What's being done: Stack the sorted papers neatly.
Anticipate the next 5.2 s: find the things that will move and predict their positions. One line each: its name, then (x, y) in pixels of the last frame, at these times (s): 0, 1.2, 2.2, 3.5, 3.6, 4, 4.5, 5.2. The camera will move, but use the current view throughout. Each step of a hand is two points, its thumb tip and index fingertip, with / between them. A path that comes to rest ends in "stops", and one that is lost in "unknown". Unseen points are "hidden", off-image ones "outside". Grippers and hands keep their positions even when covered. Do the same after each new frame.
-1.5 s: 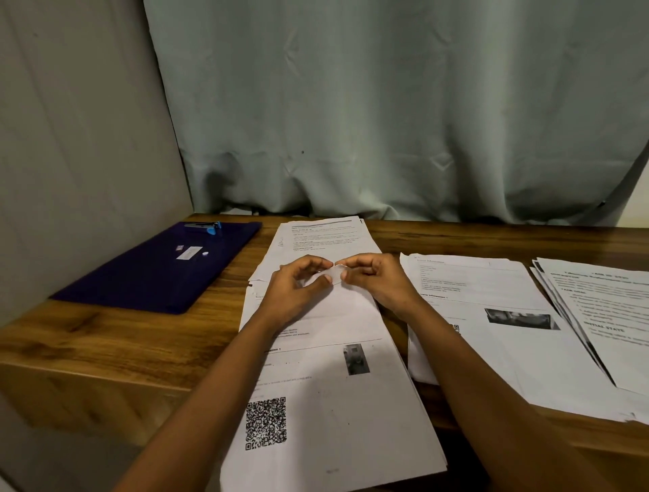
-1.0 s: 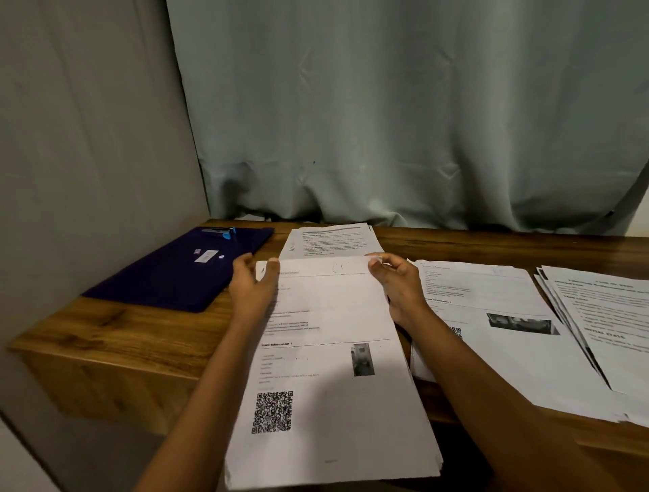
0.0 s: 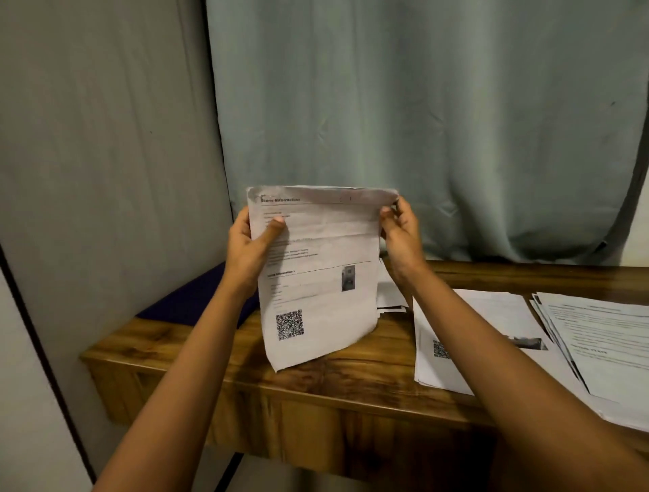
paper stack with QR code and small photo: (319, 269) (323, 254) (322, 258) (328, 352) (328, 359) (330, 367) (331, 371) (332, 373)
left hand: (280, 217)/(277, 206) (289, 223)/(288, 226) (297, 276)/(291, 276) (262, 283)/(270, 275) (265, 287)/(274, 280) (270, 287)/(277, 280) (272, 290)/(274, 286) (274, 295)/(278, 290)
right hand: (381, 206)/(376, 194) (370, 221)/(374, 210) (365, 281)/(362, 272) (365, 335)/(358, 330) (362, 321)/(358, 320) (358, 295)/(356, 293) (358, 294)/(362, 290) (364, 291)/(366, 290)

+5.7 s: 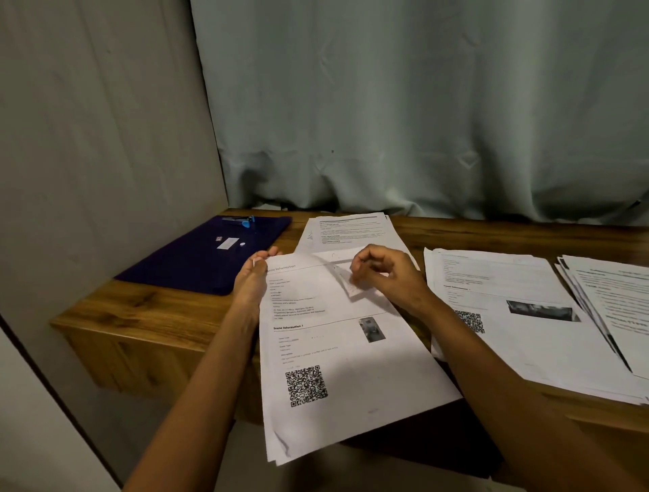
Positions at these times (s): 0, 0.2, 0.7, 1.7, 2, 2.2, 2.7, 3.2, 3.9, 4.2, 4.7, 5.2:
left hand: (266, 257)/(270, 253) (267, 256)/(271, 253) (265, 253)/(270, 249) (316, 270)/(321, 276) (316, 275)/(317, 261) (312, 273)/(314, 257) (310, 268)/(316, 272) (310, 270)/(308, 257) (306, 272)/(315, 270) (305, 273)/(312, 266) (306, 275)/(312, 265) (306, 273)/(308, 258)
right hand: (350, 265)/(350, 267) (364, 255)/(358, 261) (364, 254)/(370, 248) (371, 285)/(366, 265) (364, 284)/(367, 260) (362, 284)/(361, 265) (377, 282)/(359, 270) (370, 265)/(367, 263) (368, 257)/(360, 269) (369, 267)/(365, 268) (372, 272)/(370, 265) (367, 281)/(366, 270)

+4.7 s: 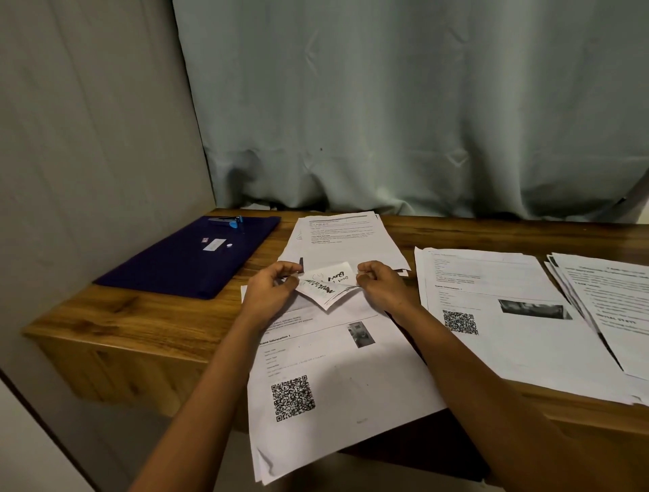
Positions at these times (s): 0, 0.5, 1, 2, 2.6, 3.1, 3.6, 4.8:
paper stack with QR code and small photo: (328, 350) (328, 350) (328, 351) (328, 350) (328, 350) (329, 349) (326, 347) (314, 230)
left hand: (294, 276)/(301, 266) (294, 274)/(296, 259) (294, 273)/(295, 258) (294, 270)/(301, 267) (289, 260)/(304, 262) (298, 265)/(301, 263) (291, 265)/(293, 264) (245, 143)/(250, 117)
right hand: (362, 273)/(360, 265) (357, 282)/(356, 270) (358, 273)/(352, 263) (361, 255)/(359, 268) (324, 289)/(323, 275) (338, 271)/(335, 263) (331, 248)/(327, 244) (376, 116)/(374, 114)

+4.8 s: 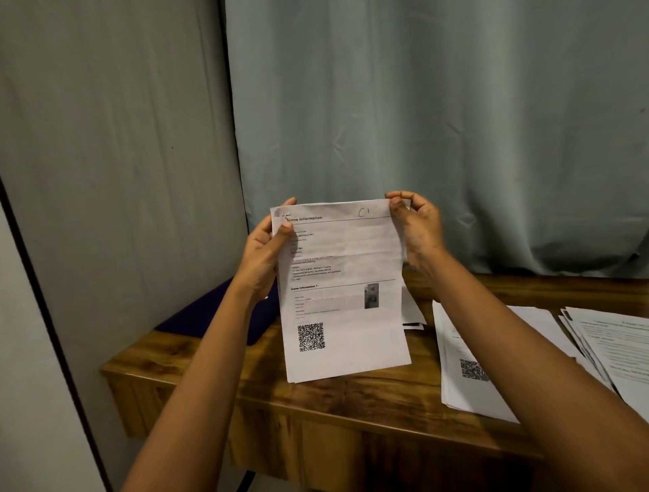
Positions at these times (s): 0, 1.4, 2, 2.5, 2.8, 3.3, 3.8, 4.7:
paper stack with QR code and small photo: (343, 286) (332, 275) (335, 274) (338, 273) (343, 316) (339, 351) (325, 354) (322, 349)
left hand: (293, 222)/(296, 203) (281, 196)/(287, 189) (311, 250)/(309, 248) (314, 260)/(314, 256) (298, 270)/(306, 263) (278, 284)/(284, 280) (269, 294)/(278, 297) (268, 291)/(274, 293)
right hand: (390, 199)/(388, 198) (372, 216)/(371, 211) (377, 244)/(377, 236) (378, 250)/(379, 242) (379, 274)/(374, 271) (367, 315)/(369, 306) (332, 338)/(339, 302) (295, 405)/(295, 353)

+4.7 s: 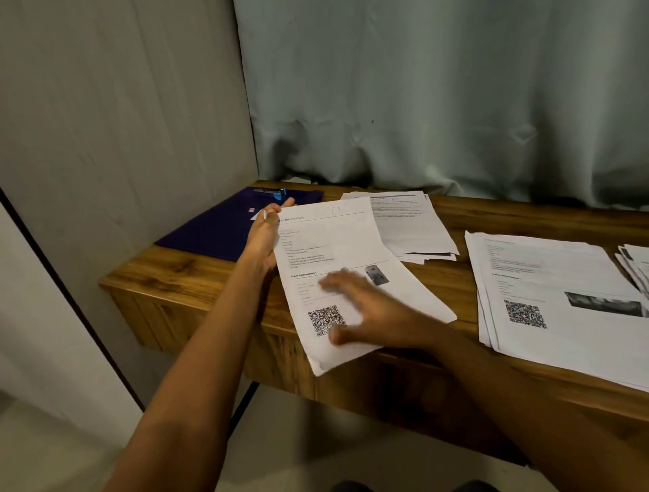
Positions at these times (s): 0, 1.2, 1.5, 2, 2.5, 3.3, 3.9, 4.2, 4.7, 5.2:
paper stack with QR code and small photo: (343, 276) (261, 253) (261, 260) (248, 259) stops
stack of text pages with gray header: (406, 225) (406, 225) (406, 225) (406, 225) (410, 212) (415, 212) (439, 205) (473, 157) (495, 141) (509, 132)
left hand: (281, 208)/(288, 211) (223, 232)/(218, 229) (231, 242)/(218, 230) (316, 192)/(310, 188) (371, 219)/(354, 213) (373, 229)/(350, 217) (380, 218)/(352, 221) (372, 174)/(352, 182) (368, 156)/(361, 159) (367, 153)/(357, 150)
right hand: (316, 337)/(314, 280) (307, 255)/(315, 245) (294, 262)/(320, 245) (428, 219)/(433, 223) (427, 232)/(434, 231) (412, 234)/(420, 230) (433, 234)/(442, 221) (458, 212)/(464, 199) (454, 198)/(454, 183) (456, 202)/(459, 185)

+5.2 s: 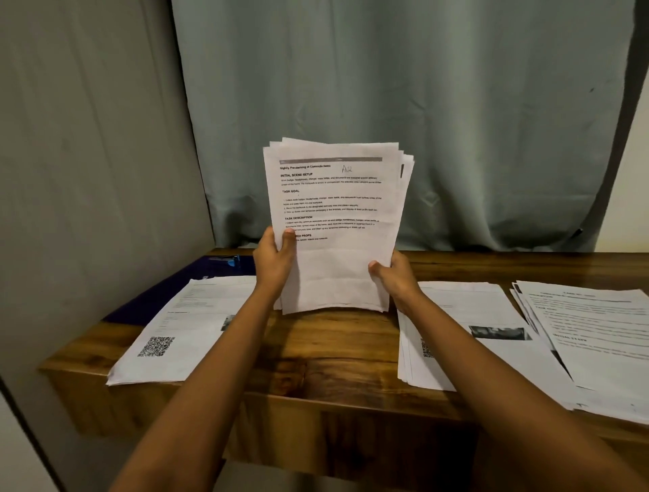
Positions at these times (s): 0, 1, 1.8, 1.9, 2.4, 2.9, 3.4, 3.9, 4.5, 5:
stack of text pages with gray header: (334, 227) (328, 255) (335, 304) (337, 316) (341, 328) (316, 326) (307, 318) (305, 318) (290, 319) (285, 323)
sheet with dark bands numbered 2841: hidden hidden hidden hidden hidden hidden (355, 267) (374, 315) (367, 317) (383, 245)
left hand: (292, 226)/(287, 224) (291, 234)/(284, 224) (293, 281)/(288, 273) (296, 293)/(290, 286) (293, 299)/(290, 302) (265, 288)/(260, 283) (253, 296)/(260, 290) (253, 297)/(259, 291) (231, 299)/(241, 293) (231, 302)/(242, 299)
right hand: (370, 259)/(373, 245) (372, 248)/(374, 236) (374, 287)/(372, 279) (374, 298)/(374, 291) (387, 312)/(391, 308) (381, 312)/(393, 305) (366, 296)/(367, 306) (367, 299)/(372, 292) (376, 303)/(383, 301) (430, 226)/(429, 224)

